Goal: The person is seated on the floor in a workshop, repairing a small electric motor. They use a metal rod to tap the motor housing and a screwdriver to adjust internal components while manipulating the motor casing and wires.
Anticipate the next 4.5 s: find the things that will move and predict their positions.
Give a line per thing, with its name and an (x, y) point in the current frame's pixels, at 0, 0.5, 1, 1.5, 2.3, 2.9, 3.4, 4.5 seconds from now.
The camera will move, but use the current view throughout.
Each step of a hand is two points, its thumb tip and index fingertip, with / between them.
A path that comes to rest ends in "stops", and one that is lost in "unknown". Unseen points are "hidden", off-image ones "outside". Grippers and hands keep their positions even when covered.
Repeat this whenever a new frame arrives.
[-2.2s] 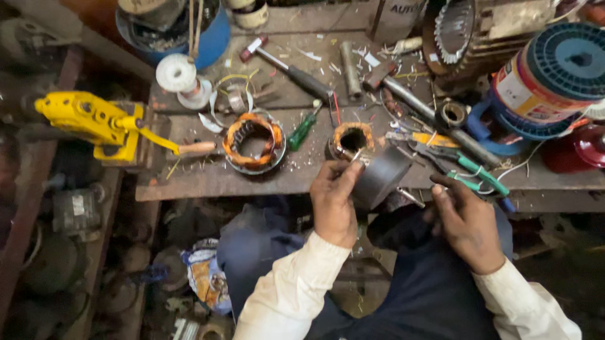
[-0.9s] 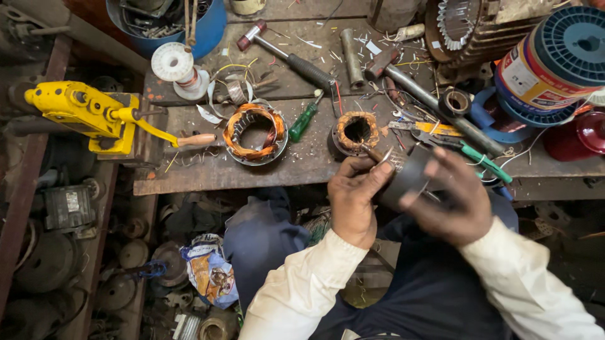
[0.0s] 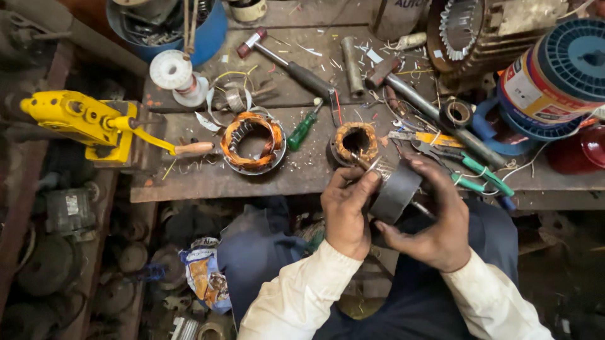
rotor with shaft and black end cover: (395, 190) (394, 188) (403, 188) (375, 161) (419, 116) (405, 135) (402, 140) (396, 146)
black motor housing with copper stator and lead wires: (354, 144) (354, 144) (354, 144) (354, 144) (348, 142) (364, 145) (373, 145) (371, 145)
left hand: (371, 177)/(365, 172) (372, 178)/(365, 174) (374, 180)/(367, 175) (331, 172)/(352, 153) (372, 174)/(318, 131) (375, 167)/(346, 121) (380, 165)/(359, 119) (377, 166)/(366, 119)
right hand: (381, 226)/(417, 164) (374, 224)/(420, 163) (469, 192)/(444, 171) (415, 163)/(420, 161) (449, 110)/(451, 106) (438, 129)/(441, 126) (432, 135)/(434, 133) (422, 143)/(426, 141)

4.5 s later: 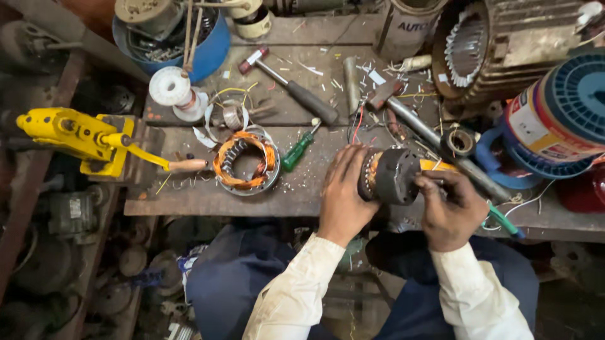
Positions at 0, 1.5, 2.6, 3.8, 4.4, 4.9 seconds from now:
rotor with shaft and black end cover: (397, 177) (409, 214) (409, 211) (403, 207) (426, 211) (434, 243)
black motor housing with copper stator and lead wires: (371, 174) (393, 198) (392, 194) (389, 193) (404, 188) (413, 206)
left hand: (376, 196)/(365, 147) (375, 207)/(406, 176) (374, 193)/(407, 171) (374, 197)/(408, 170) (373, 206)/(418, 174) (424, 252)/(399, 174)
right hand: (425, 177)/(430, 174) (419, 227)/(424, 217) (391, 232)/(421, 192) (384, 225)/(418, 182) (398, 227)/(437, 180) (448, 247)/(424, 189)

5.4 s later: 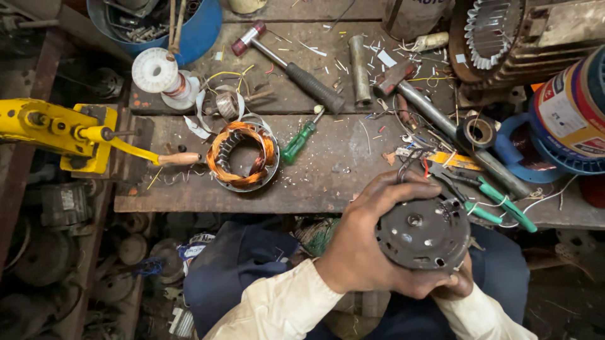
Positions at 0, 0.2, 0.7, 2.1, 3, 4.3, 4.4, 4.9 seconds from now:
rotor with shaft and black end cover: hidden hidden hidden hidden (359, 233) (384, 231) (383, 235) (402, 266)
black motor housing with copper stator and lead wires: (423, 227) (419, 220) (413, 209) (422, 251) (341, 189) (370, 186) (367, 190) (387, 215)
left hand: (440, 283)/(427, 198) (430, 274)/(423, 192) (414, 275)/(405, 172) (416, 309)/(445, 215) (298, 198)/(311, 147) (326, 180)/(352, 151) (347, 193)/(361, 151) (381, 257)/(366, 176)
right hand: (455, 268)/(416, 201) (454, 264)/(422, 193) (450, 255)/(429, 190) (449, 286)/(426, 202) (399, 224)/(362, 142) (435, 212)/(402, 161) (425, 222)/(402, 168) (425, 230)/(435, 221)

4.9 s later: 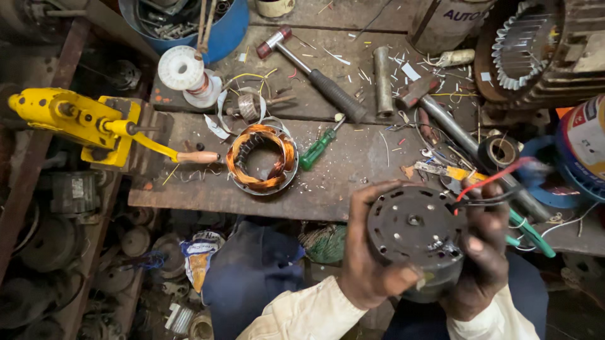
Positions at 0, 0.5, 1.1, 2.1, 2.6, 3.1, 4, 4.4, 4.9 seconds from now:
rotor with shaft and black end cover: (430, 285) (432, 278) (424, 234) (381, 191) stops
black motor housing with copper stator and lead wires: (416, 231) (413, 227) (418, 197) (363, 171) (362, 173) (364, 171) stops
left hand: (413, 275)/(394, 189) (382, 235)/(394, 190) (427, 256)/(396, 171) (380, 209)/(340, 159) (379, 213)/(341, 161) (382, 210)/(342, 158) stops
right hand: (453, 249)/(467, 242) (483, 264)/(452, 217) (502, 200)/(453, 168) (393, 211)/(397, 207) (392, 215)/(395, 206) (396, 207)/(393, 205) (390, 200)/(390, 205) (397, 207)/(398, 206) (391, 202)/(395, 203)

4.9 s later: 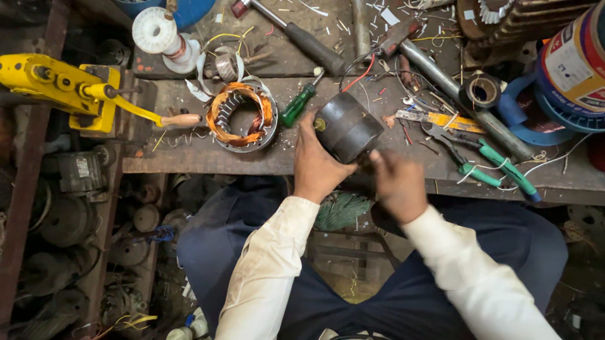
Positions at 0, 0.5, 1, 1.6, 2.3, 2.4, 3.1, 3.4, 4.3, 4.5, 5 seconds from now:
rotor with shaft and black end cover: (357, 140) (358, 138) (357, 139) (359, 138) (416, 123) (446, 113) (458, 103) (380, 103) (384, 129) (380, 128) (381, 123)
black motor housing with copper stator and lead wires: (340, 118) (341, 117) (340, 118) (342, 118) (366, 111) (398, 121) (406, 105) (348, 79) (359, 86) (357, 83) (356, 80)
left hand: (360, 161)/(314, 108) (358, 159)/(317, 107) (359, 161)/(314, 108) (360, 160)/(315, 110) (385, 169)/(339, 96) (416, 163)/(356, 106) (423, 138)/(355, 68) (322, 107)/(359, 81) (326, 115)/(384, 108) (322, 114)/(383, 105) (325, 99)/(373, 90)
right hand: (372, 153)/(377, 155) (377, 148)/(372, 161) (385, 152)/(387, 149) (394, 138)/(393, 139) (451, 110)/(407, 87) (446, 118)/(413, 93) (460, 106)/(423, 91) (396, 93)/(428, 39) (327, 138)/(388, 82) (325, 140)/(379, 87) (334, 141)/(378, 91)

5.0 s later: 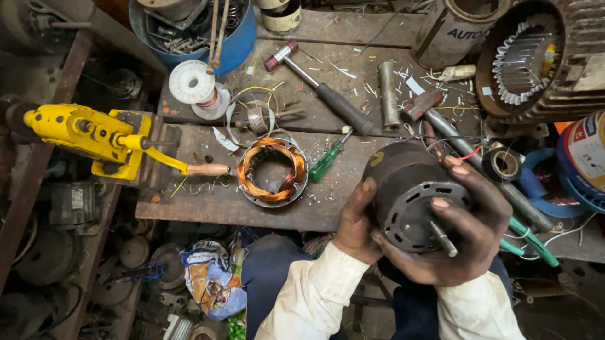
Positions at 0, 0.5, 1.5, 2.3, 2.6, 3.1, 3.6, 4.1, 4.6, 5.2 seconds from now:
rotor with shaft and black end cover: (425, 216) (432, 220) (370, 164) (347, 153) (294, 139) (281, 150) (291, 151) (314, 157) (327, 160) (326, 157)
black motor housing with copper stator and lead wires: (401, 170) (403, 175) (336, 144) (310, 136) (253, 124) (245, 128) (254, 126) (277, 131) (287, 134) (287, 131)
green-handled pliers: (526, 241) (526, 241) (473, 220) (398, 205) stops
dark ring-shaped roll: (503, 163) (503, 163) (503, 163) (503, 163) (503, 163) (503, 163) (503, 163) (503, 163) (475, 135) (411, 133)
left hand: (366, 180)/(405, 168) (367, 180)/(413, 156) (321, 171)/(342, 144) (299, 167)/(317, 136) (245, 164)/(259, 126) (232, 174)/(255, 131) (242, 173)/(264, 134) (266, 176)/(285, 139) (276, 176)/(297, 140) (275, 174)/(296, 139)
right hand: (379, 230)/(440, 205) (381, 233)/(449, 207) (470, 233)/(486, 219) (476, 188)/(481, 184) (473, 181)/(482, 188) (467, 182)/(476, 181) (460, 180)/(467, 176) (480, 173)/(482, 163) (460, 160)/(472, 149) (482, 184)/(496, 174)

